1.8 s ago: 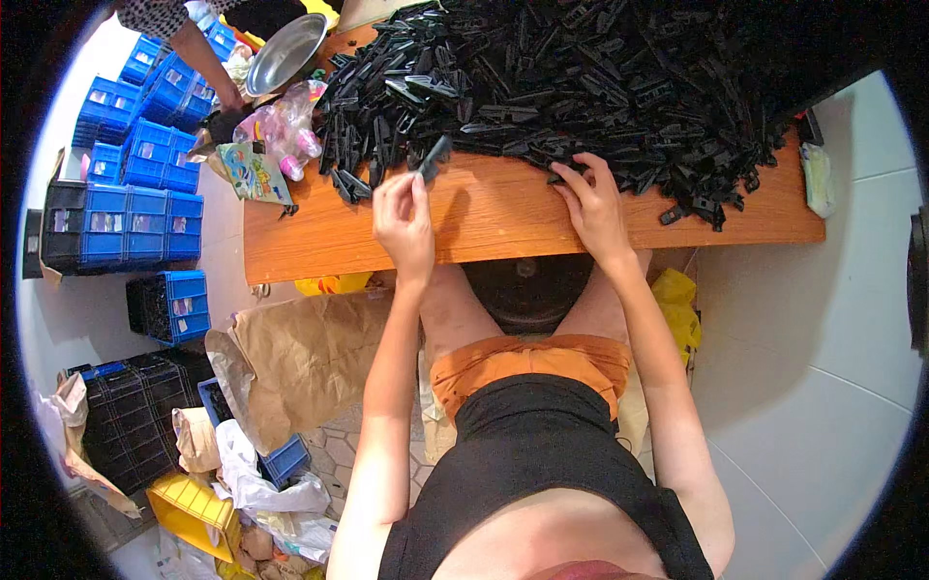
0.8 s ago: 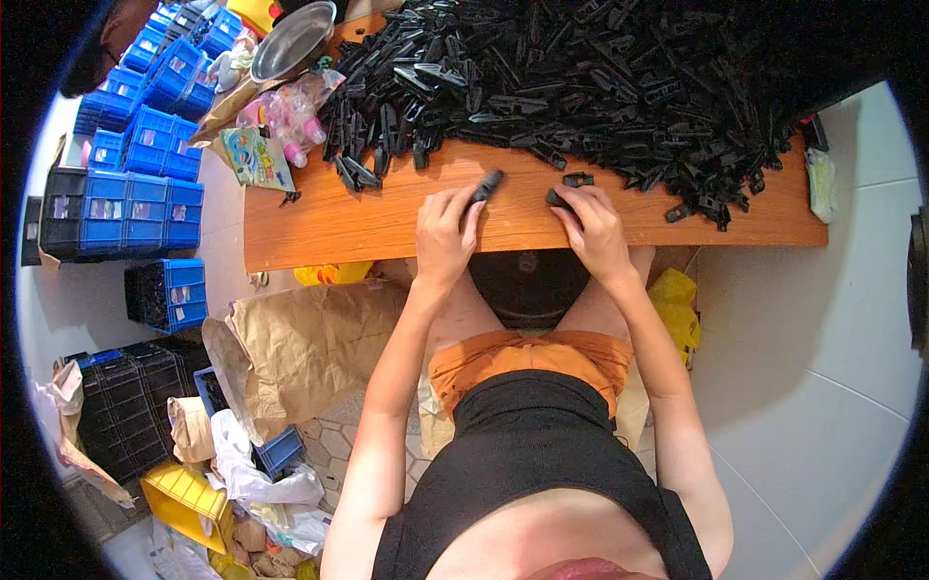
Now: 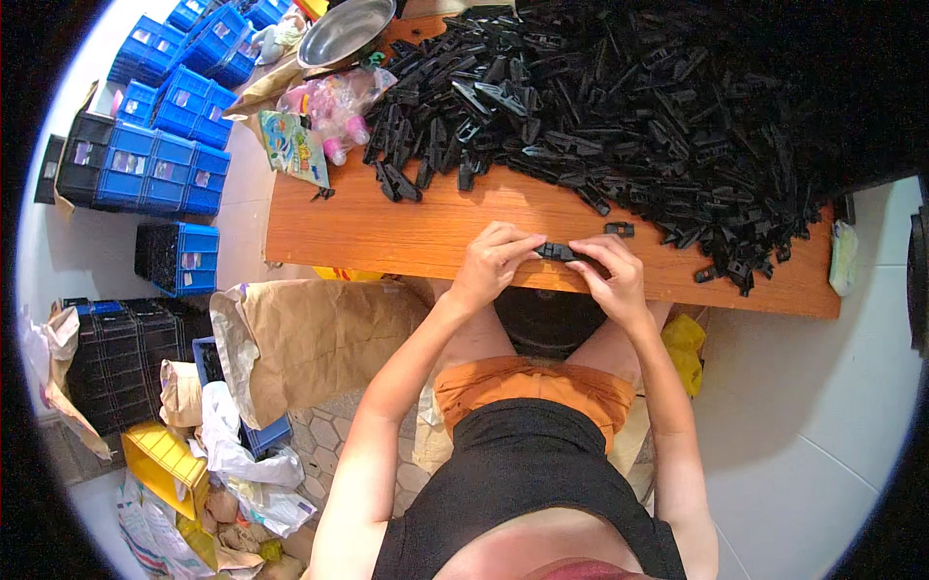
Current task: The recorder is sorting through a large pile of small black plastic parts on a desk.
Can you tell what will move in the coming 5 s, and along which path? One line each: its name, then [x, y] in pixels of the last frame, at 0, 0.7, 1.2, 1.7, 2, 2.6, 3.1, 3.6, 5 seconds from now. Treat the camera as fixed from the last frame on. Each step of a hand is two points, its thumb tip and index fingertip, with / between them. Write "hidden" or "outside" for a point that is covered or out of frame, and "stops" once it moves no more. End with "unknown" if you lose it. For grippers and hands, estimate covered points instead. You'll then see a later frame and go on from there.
black plastic clip body: hidden hidden hidden [525, 258] [540, 257] [539, 254] [558, 256] [558, 255] hidden
black plastic clip body: hidden hidden [506, 216] [537, 221] [537, 221] [537, 221] [537, 221] [550, 230] [569, 286]
small black plastic clip piece: [620, 229] [620, 229] [610, 233] [606, 241] [601, 238] [563, 256] hidden hidden hidden
small black plastic clip piece: hidden hidden hidden hidden hidden hidden hidden [612, 227] [582, 287]
left hand: [532, 258]/[542, 238] [413, 180]/[385, 160] [503, 253]/[508, 216] [512, 261]/[547, 248] [530, 279]/[554, 257] [520, 264]/[514, 235] [535, 264]/[539, 247] [535, 233]/[534, 217] [571, 293]/[565, 271]
right hand: [575, 264]/[578, 245] [574, 307]/[569, 283] [604, 236]/[611, 214] [607, 250]/[617, 235] [601, 249]/[608, 228] [573, 267]/[568, 243] [587, 214]/[602, 198] [610, 230]/[614, 213] [585, 293]/[581, 271]

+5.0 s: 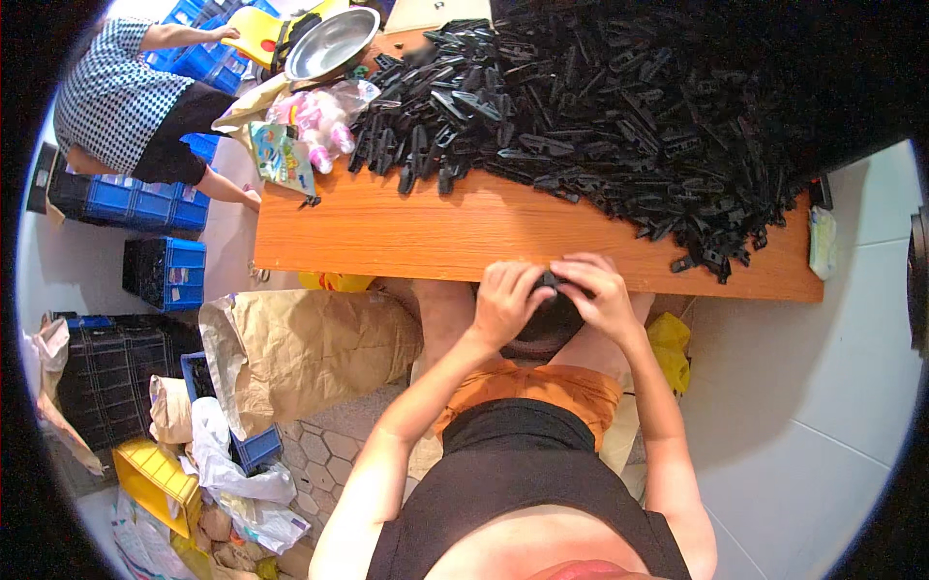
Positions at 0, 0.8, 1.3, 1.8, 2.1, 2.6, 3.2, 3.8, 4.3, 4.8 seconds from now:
black plastic clip body: hidden hidden hidden hidden hidden [534, 245] [561, 239] [556, 241] [572, 258] [566, 255]
small black plastic clip piece: hidden hidden hidden hidden hidden hidden [665, 267] [596, 245] [601, 251] [589, 260]
left hand: [548, 289]/[541, 268] [497, 139]/[475, 115] [506, 193]/[493, 160] [525, 212]/[529, 174] [526, 229]/[525, 179] [517, 239]/[522, 198] [540, 254]/[551, 238] [532, 268]/[550, 254] [545, 257]/[570, 236] [546, 260]/[554, 241]
right hand: [562, 289]/[557, 267] [507, 183]/[508, 144] [525, 222]/[517, 207] [530, 230]/[530, 193] [535, 244]/[529, 201] [515, 254]/[551, 204] [655, 258]/[667, 251] [593, 253]/[598, 233] [597, 261]/[605, 242] [590, 275]/[593, 251]

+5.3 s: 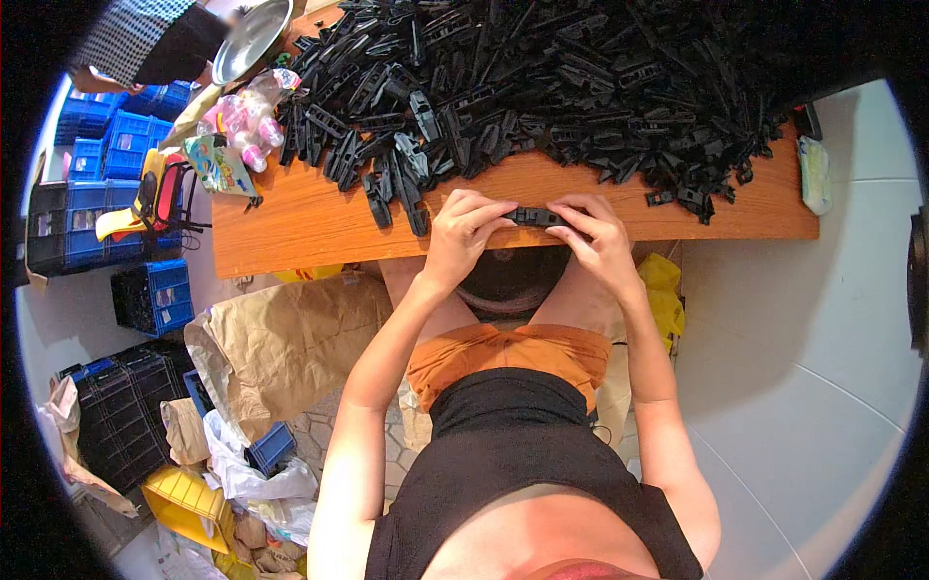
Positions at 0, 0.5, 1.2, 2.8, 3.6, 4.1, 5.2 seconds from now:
black plastic clip body: [412, 215] [412, 215] [415, 214] [501, 210] [500, 229] hidden hidden
small black plastic clip piece: hidden hidden [609, 205] [532, 205] [525, 225] hidden hidden
small black plastic clip piece: hidden hidden hidden hidden hidden [622, 179] [559, 207]
left hand: [505, 223]/[510, 203] [510, 227]/[515, 207] [431, 231]/[422, 212] [486, 220]/[489, 195] [486, 195]/[479, 182] [446, 157]/[448, 125] [493, 218]/[495, 198]
right hand: [554, 233]/[553, 206] [545, 231]/[550, 201] [608, 211]/[619, 201] [536, 216]/[536, 192] [526, 233]/[521, 210] [602, 178]/[617, 153] [552, 223]/[555, 201]

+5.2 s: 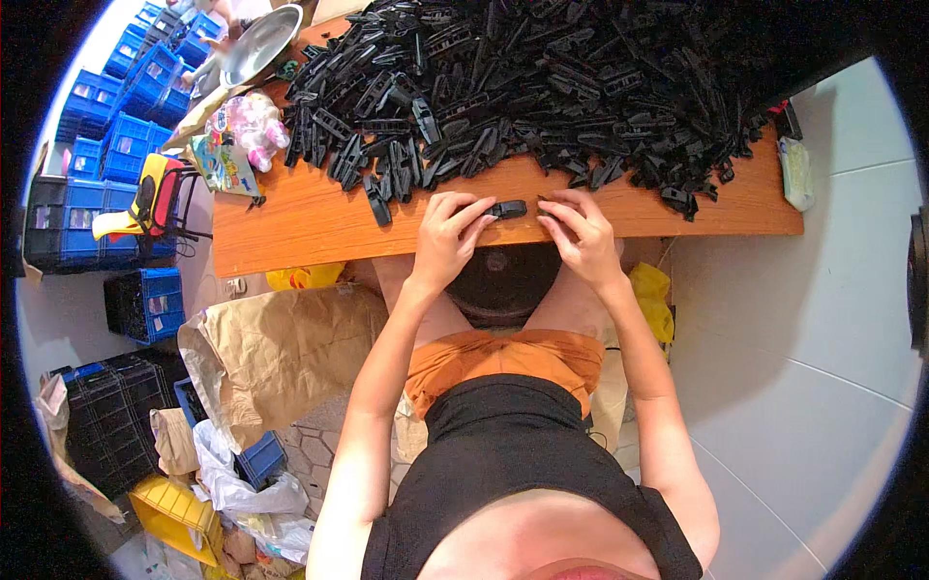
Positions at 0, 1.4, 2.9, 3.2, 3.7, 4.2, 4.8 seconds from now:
small black plastic clip piece: [549, 207] [517, 227] hidden hidden hidden hidden hidden
black plastic clip body: hidden hidden [502, 210] [500, 214] [496, 257] hidden hidden
small black plastic clip piece: hidden hidden [527, 210] [523, 213] [516, 249] hidden hidden
black plastic clip body: hidden hidden hidden hidden hidden [469, 187] [487, 209]
left hand: [487, 219]/[489, 200] [494, 218]/[498, 199] [490, 219]/[490, 200] [489, 223]/[488, 202] [462, 190]/[458, 166] [469, 222]/[471, 202] [468, 221]/[482, 198]
right hand: [543, 222]/[545, 201] [528, 237]/[508, 215] [533, 219]/[534, 194] [531, 226]/[528, 200] [525, 243]/[515, 223] [519, 199]/[522, 179] [527, 201]/[529, 190]

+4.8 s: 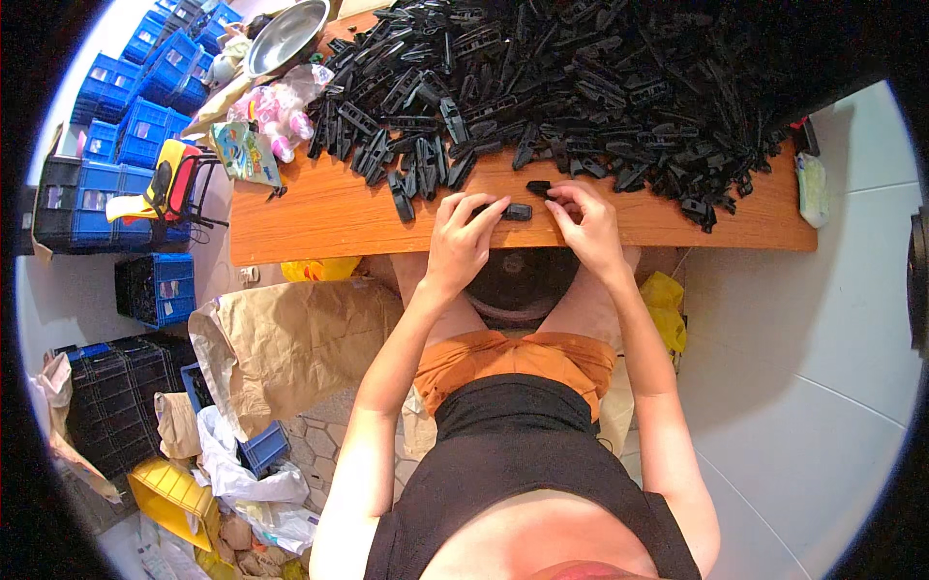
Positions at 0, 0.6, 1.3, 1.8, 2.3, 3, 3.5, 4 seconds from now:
small black plastic clip piece: [541, 188] [543, 189] [526, 210] [519, 221] hidden hidden hidden hidden
black plastic clip body: [401, 200] [401, 200] [401, 200] [401, 200] [390, 210] [527, 207] [524, 211] [521, 213]
small black plastic clip piece: hidden hidden hidden hidden [578, 174] [576, 196] [545, 201] [542, 209]
left hand: [490, 222]/[505, 200] [491, 217]/[493, 191] [492, 221]/[493, 196] [494, 225]/[495, 199] [395, 223]/[379, 205] [513, 218]/[509, 196] stops
right hand: [549, 205]/[551, 195] [539, 201]/[533, 174] [546, 222]/[526, 198] [534, 233]/[514, 212] [568, 183]/[577, 166] [566, 195]/[564, 181] [546, 206]/[543, 191] [546, 220]/[544, 198]

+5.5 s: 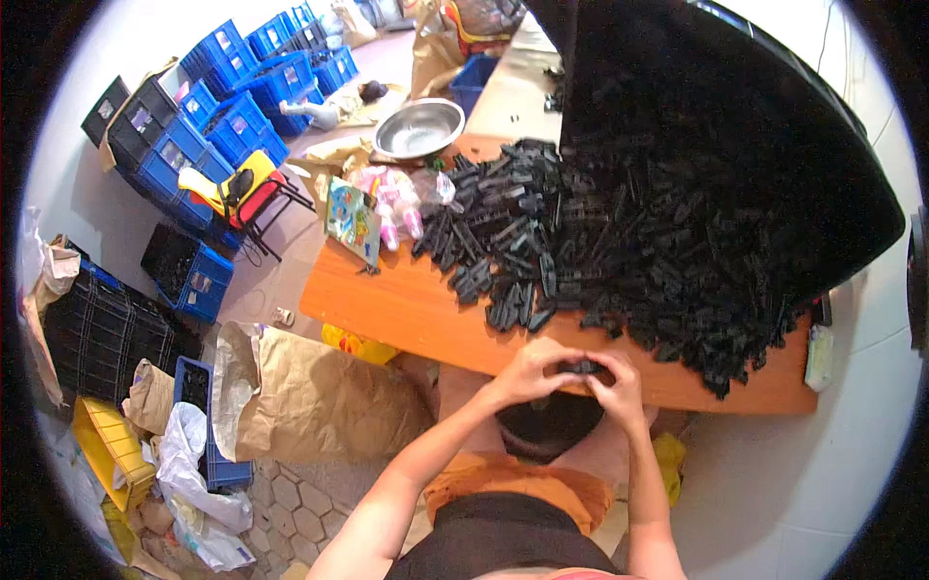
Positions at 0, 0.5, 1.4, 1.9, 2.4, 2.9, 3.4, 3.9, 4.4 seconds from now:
black plastic clip body: hidden hidden [548, 344] [556, 341] [559, 354] [555, 355] [558, 354] stops
small black plastic clip piece: hidden hidden [602, 357] [601, 344] [591, 351] [573, 350] [578, 354] stops
left hand: [573, 376]/[579, 353] [548, 330]/[543, 310] [533, 357]/[535, 344] [537, 351]/[543, 338] [540, 358]/[547, 347] [545, 361]/[551, 349] [547, 358]/[555, 336] [550, 360]/[555, 341] [556, 367]/[568, 342]
right hand: [587, 378]/[589, 355] [583, 395]/[588, 374] [594, 364]/[602, 348] [599, 358]/[609, 336] [589, 363]/[584, 344] [572, 359]/[578, 333] [585, 366]/[583, 345] [573, 367]/[570, 347] [572, 370]/[572, 345]

